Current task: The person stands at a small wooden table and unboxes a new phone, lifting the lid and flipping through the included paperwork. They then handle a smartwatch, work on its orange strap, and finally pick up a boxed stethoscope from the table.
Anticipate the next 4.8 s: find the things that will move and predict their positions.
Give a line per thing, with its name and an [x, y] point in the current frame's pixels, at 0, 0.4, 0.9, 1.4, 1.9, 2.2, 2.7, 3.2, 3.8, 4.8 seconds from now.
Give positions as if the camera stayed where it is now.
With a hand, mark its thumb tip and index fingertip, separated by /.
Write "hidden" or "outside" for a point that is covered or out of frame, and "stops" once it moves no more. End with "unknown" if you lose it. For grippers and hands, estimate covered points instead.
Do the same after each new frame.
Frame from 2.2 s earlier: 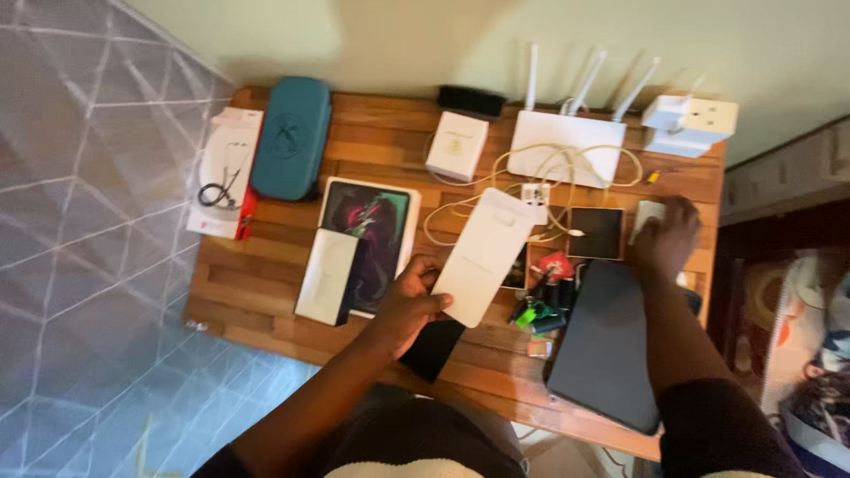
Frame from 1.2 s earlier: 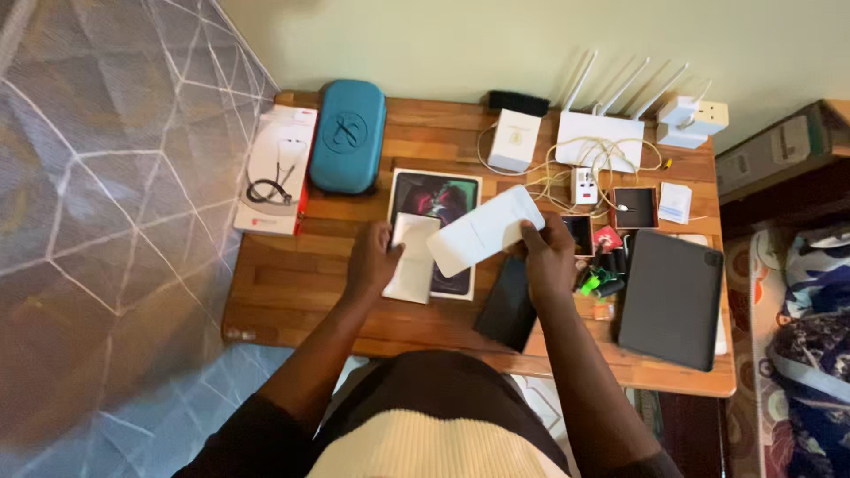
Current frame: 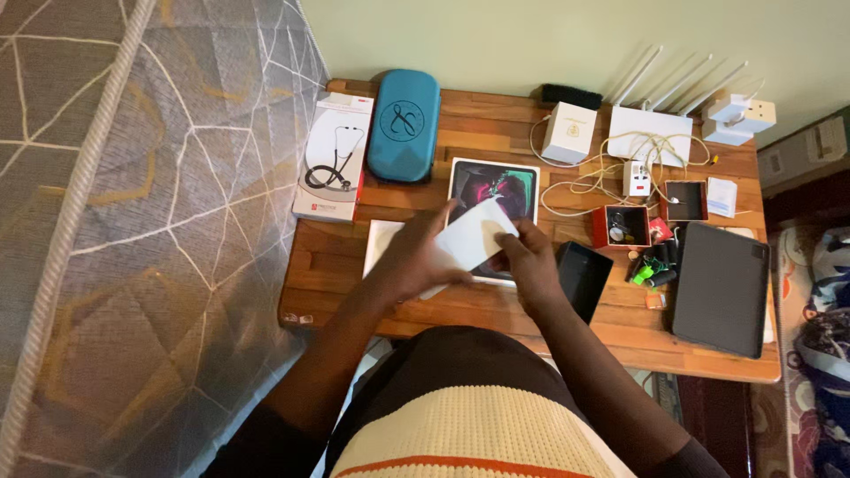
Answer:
white phone paperwork leaflets: [478, 234] [493, 236] [538, 208] [516, 224] [495, 243] [472, 250] [470, 240] [464, 235] [479, 233] [524, 241]
white cardboard paperwork sleeve: [462, 244] [486, 253] [457, 257] [383, 260] [392, 262] [382, 259] stops
left hand: [465, 273]/[447, 200] [484, 289]/[464, 222] [460, 284]/[437, 228] [409, 257]/[373, 243] [417, 227]/[401, 218] [450, 224]/[476, 245] [438, 216]/[481, 228] [443, 210]/[484, 216] [459, 221]/[482, 219] [438, 224]/[465, 203]
right hand: [499, 234]/[495, 234] [511, 236]/[502, 246] [588, 200]/[577, 202] [568, 222]/[557, 228] [543, 237]/[535, 237] [511, 223]/[502, 235] [562, 208]/[559, 201] [555, 226]/[551, 216] [465, 224]/[517, 185] [540, 239]/[567, 196]

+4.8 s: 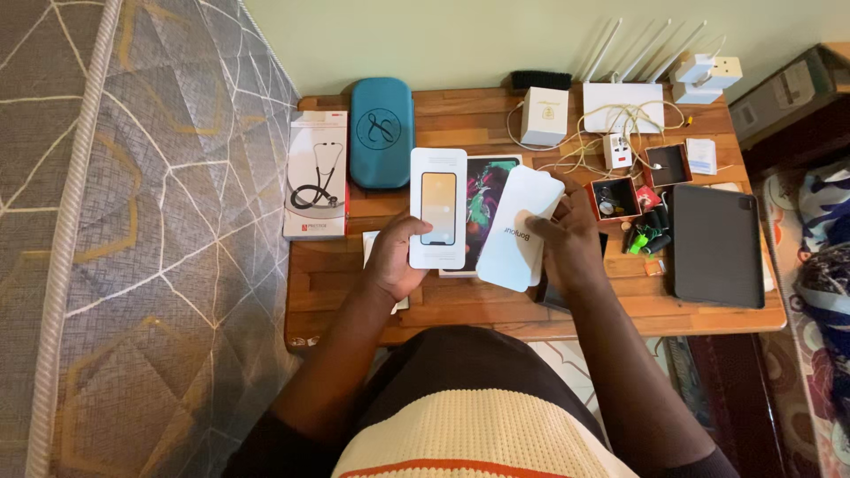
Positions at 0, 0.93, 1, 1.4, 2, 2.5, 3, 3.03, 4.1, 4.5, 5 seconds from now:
white phone paperwork leaflets: [515, 228] [511, 234] [511, 234] [497, 254] [500, 236] [483, 219] [461, 202] [461, 202] [456, 214] [458, 220] [456, 222]
left hand: [428, 225]/[452, 200] [432, 240]/[427, 184] [433, 236]/[423, 183] [444, 238]/[458, 229] [450, 223]/[466, 219] [458, 242]/[462, 218] [462, 230]/[466, 210] [461, 230]/[466, 210] [442, 225]/[448, 208] [443, 230]/[452, 214] [441, 232]/[451, 214]
right hand: [530, 224]/[550, 178] [526, 225]/[543, 175] [528, 222]/[533, 186] [521, 228]/[508, 226] [515, 221]/[506, 226] [522, 205]/[515, 202] [464, 238]/[472, 210] [467, 238]/[473, 210] [562, 211]/[570, 185] [592, 195]/[546, 188] [585, 209]/[538, 199]

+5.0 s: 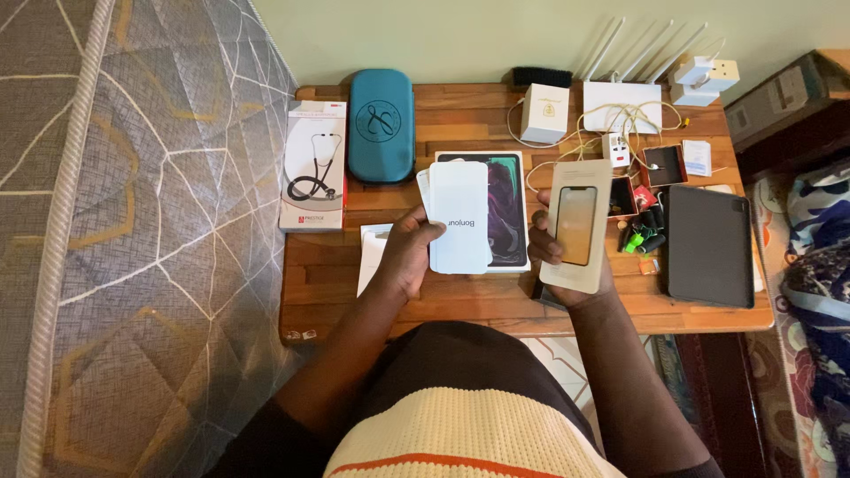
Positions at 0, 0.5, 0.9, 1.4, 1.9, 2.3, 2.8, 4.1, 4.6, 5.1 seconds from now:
white phone paperwork leaflets: [458, 216] [460, 223] [460, 226] [460, 216] [471, 222] [474, 218] [484, 221] [469, 201] [476, 196] [472, 201]
left hand: [442, 226]/[452, 209] [443, 230]/[453, 217] [444, 234]/[453, 219] [442, 224]/[452, 207] [458, 230]/[458, 209] [440, 224]/[443, 208] [455, 231]/[461, 218] [424, 215]/[439, 205] [434, 212]/[456, 198] [436, 214]/[456, 203]
right hand: [588, 206]/[541, 195] [584, 199]/[528, 194] [580, 202]/[533, 197] [568, 213]/[570, 201] [498, 220]/[511, 224] [546, 214]/[543, 216] [547, 213]/[556, 211] [575, 201]/[580, 186] [517, 213]/[537, 211] [498, 224]/[502, 213]

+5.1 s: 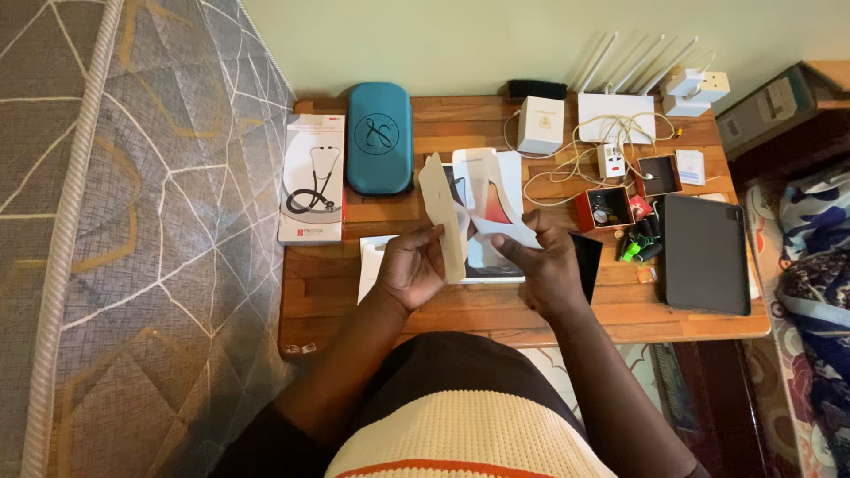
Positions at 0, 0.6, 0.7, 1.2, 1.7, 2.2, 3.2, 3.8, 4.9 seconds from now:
white phone paperwork leaflets: [471, 212] [461, 210] [462, 214] [467, 210] [470, 215] [471, 217] [467, 227] [458, 222] [473, 224]
left hand: [436, 226]/[455, 214] [424, 221]/[439, 195] [436, 223]/[448, 199] [408, 217]/[422, 197] [404, 223]/[415, 200] [407, 223]/[426, 192] [449, 238]/[459, 222] [420, 233]/[429, 221] [436, 241]/[451, 224]
right hand: [497, 235]/[502, 224] [505, 230]/[528, 234] [501, 230]/[523, 236] [527, 224]/[526, 241] [530, 228]/[525, 231] [535, 229]/[531, 234] [501, 244]/[505, 241] [534, 224]/[558, 193] [482, 247]/[510, 219]

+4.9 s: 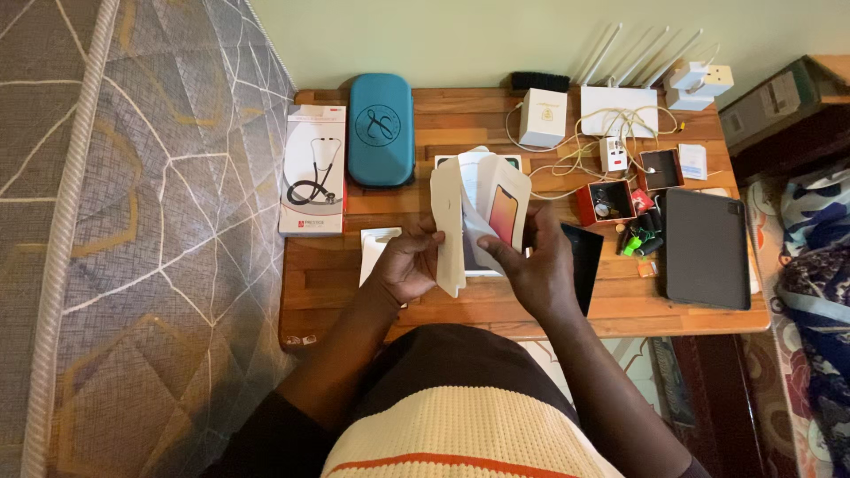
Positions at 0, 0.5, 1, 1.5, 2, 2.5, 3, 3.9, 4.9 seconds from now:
white phone paperwork leaflets: [474, 216] [476, 225] [471, 226] [482, 225] [480, 221] [481, 221] [478, 219] [443, 253] [429, 244]
left hand: [437, 234]/[452, 217] [440, 239]/[457, 223] [457, 234]/[453, 216] [450, 220]/[458, 220] [441, 215]/[449, 213] [441, 208]/[437, 201] [452, 207]/[451, 202] [406, 197]/[417, 174] [413, 204]/[420, 171]
right hand: [483, 240]/[512, 212] [498, 234]/[513, 208] [487, 231]/[498, 230] [507, 223]/[499, 231] [550, 210]/[544, 208] [525, 230]/[521, 229] [493, 229]/[525, 178] [457, 271]/[447, 252] [459, 262]/[450, 261]

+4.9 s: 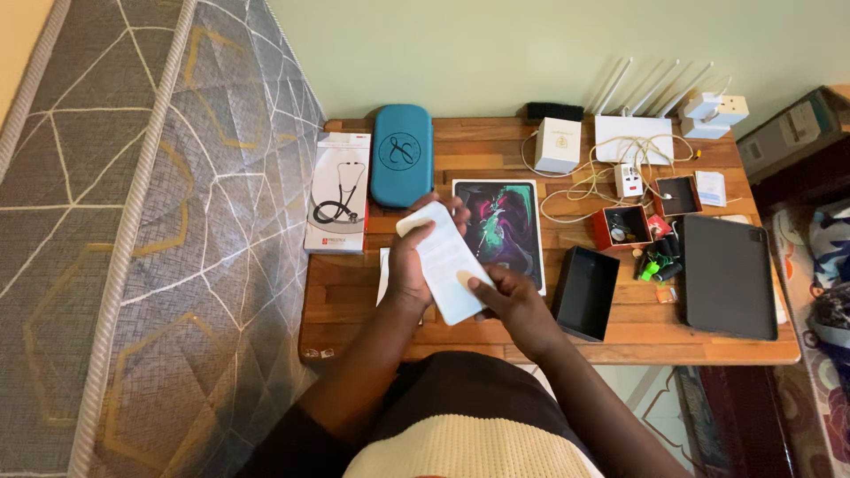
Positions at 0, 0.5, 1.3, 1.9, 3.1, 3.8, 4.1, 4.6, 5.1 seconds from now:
white phone paperwork leaflets: [445, 263] [458, 292] [517, 241] [532, 197] [542, 201] [548, 206] [549, 212] [542, 218] [533, 221]
white cardboard paperwork sleeve: [384, 279] [384, 279] [400, 269] [451, 266] [468, 261] [470, 255] [470, 256] [478, 259] [484, 255]
left hand: [431, 224]/[438, 194] [438, 256]/[450, 234] [413, 297]/[388, 250] [458, 302]/[441, 236] [460, 308]/[460, 235] [465, 302]/[460, 229] [463, 301]/[457, 228] [480, 299]/[462, 221] [509, 294]/[469, 228]
right hand: [473, 281]/[465, 280] [472, 293]/[466, 298] [521, 253]/[519, 253] [534, 212]/[530, 217] [542, 219]/[542, 221] [548, 224]/[550, 214] [549, 232]/[551, 224] [543, 235]/[546, 226] [530, 239]/[535, 236]

